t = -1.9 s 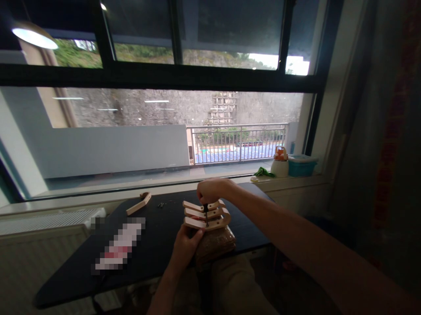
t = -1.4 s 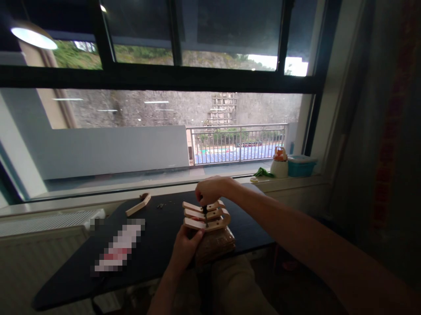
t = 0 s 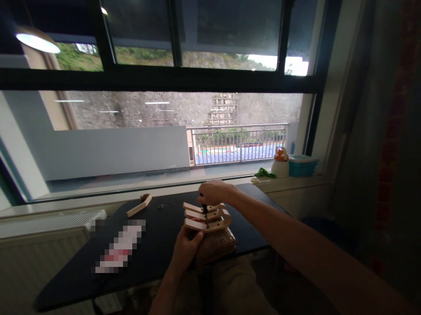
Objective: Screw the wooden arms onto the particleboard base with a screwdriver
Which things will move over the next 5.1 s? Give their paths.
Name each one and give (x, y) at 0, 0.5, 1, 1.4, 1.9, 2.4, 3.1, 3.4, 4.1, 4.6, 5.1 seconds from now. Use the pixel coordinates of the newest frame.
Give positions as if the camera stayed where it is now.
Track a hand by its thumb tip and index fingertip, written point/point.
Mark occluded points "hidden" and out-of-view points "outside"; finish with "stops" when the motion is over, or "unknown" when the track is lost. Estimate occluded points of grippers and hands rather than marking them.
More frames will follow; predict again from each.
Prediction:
right hand: (200, 201)/(204, 200) (203, 204)/(202, 205) (205, 209)/(201, 205) (208, 213)/(206, 209) (210, 212)/(205, 206) (208, 215)/(208, 209) (208, 215)/(208, 208) (207, 214)/(206, 207) (201, 202)/(197, 198) (200, 203)/(199, 199) (205, 199)/(199, 194)

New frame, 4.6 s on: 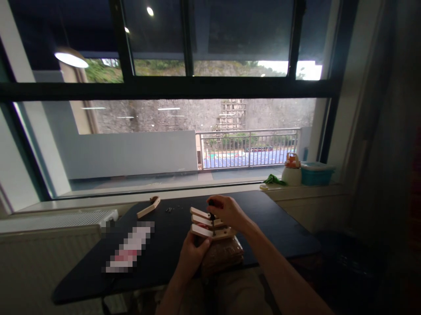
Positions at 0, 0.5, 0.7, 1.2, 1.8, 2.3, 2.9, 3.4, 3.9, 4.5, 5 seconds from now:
right hand: (207, 208)/(206, 204) (212, 205)/(206, 200) (211, 205)/(206, 199) (212, 204)/(206, 199) (209, 205)/(205, 201) (208, 204)/(210, 202) (212, 203)/(206, 199) (216, 202)/(207, 199) (213, 203)/(207, 200) stops

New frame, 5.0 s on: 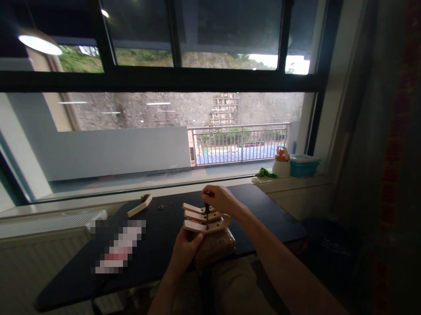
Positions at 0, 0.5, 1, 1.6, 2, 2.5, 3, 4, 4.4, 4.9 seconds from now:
right hand: (203, 196)/(202, 198) (201, 196)/(204, 200) (201, 199)/(202, 200) (197, 200)/(200, 201) (202, 197)/(203, 200) (200, 199)/(202, 201) (201, 200)/(201, 201) (201, 203)/(205, 203) (204, 205)/(205, 205) (200, 204)/(204, 203)

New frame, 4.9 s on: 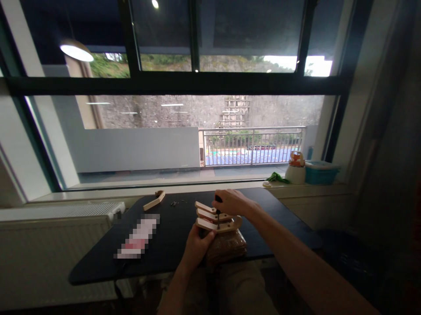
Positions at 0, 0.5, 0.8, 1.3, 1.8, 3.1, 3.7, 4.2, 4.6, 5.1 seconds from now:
left hand: (214, 230)/(211, 223) (214, 230)/(211, 223) (215, 231)/(211, 223) (214, 230)/(211, 223) (215, 230)/(211, 222) (215, 230)/(211, 223) (215, 229)/(211, 223) (205, 219)/(201, 206) (217, 208)/(214, 200) (219, 208)/(216, 192)
right hand: (214, 203)/(217, 203) (214, 202)/(216, 200) (217, 202)/(217, 203) (211, 203)/(214, 202) (214, 201)/(216, 200) (214, 201)/(218, 202) (214, 205)/(218, 203) (214, 206)/(215, 199) (219, 200)/(216, 199) (229, 196)/(229, 201)

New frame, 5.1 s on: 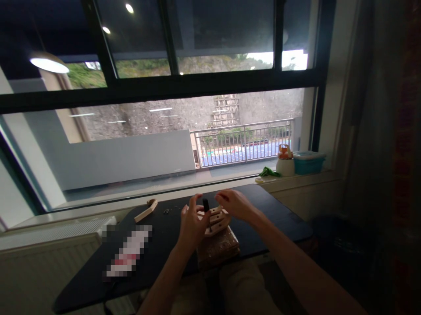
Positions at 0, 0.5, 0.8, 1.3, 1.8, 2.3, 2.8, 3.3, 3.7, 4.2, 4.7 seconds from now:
left hand: (208, 212)/(203, 196) (207, 205)/(205, 198) (209, 201)/(209, 194) (210, 201)/(211, 195) (208, 199)/(212, 195) (209, 199)/(208, 198) (212, 202)/(209, 200) (208, 200)/(209, 199) stops
right hand: (217, 198)/(218, 203) (226, 218)/(227, 217) (228, 221)/(231, 217) (228, 221)/(226, 222) (228, 220)/(228, 224) stops

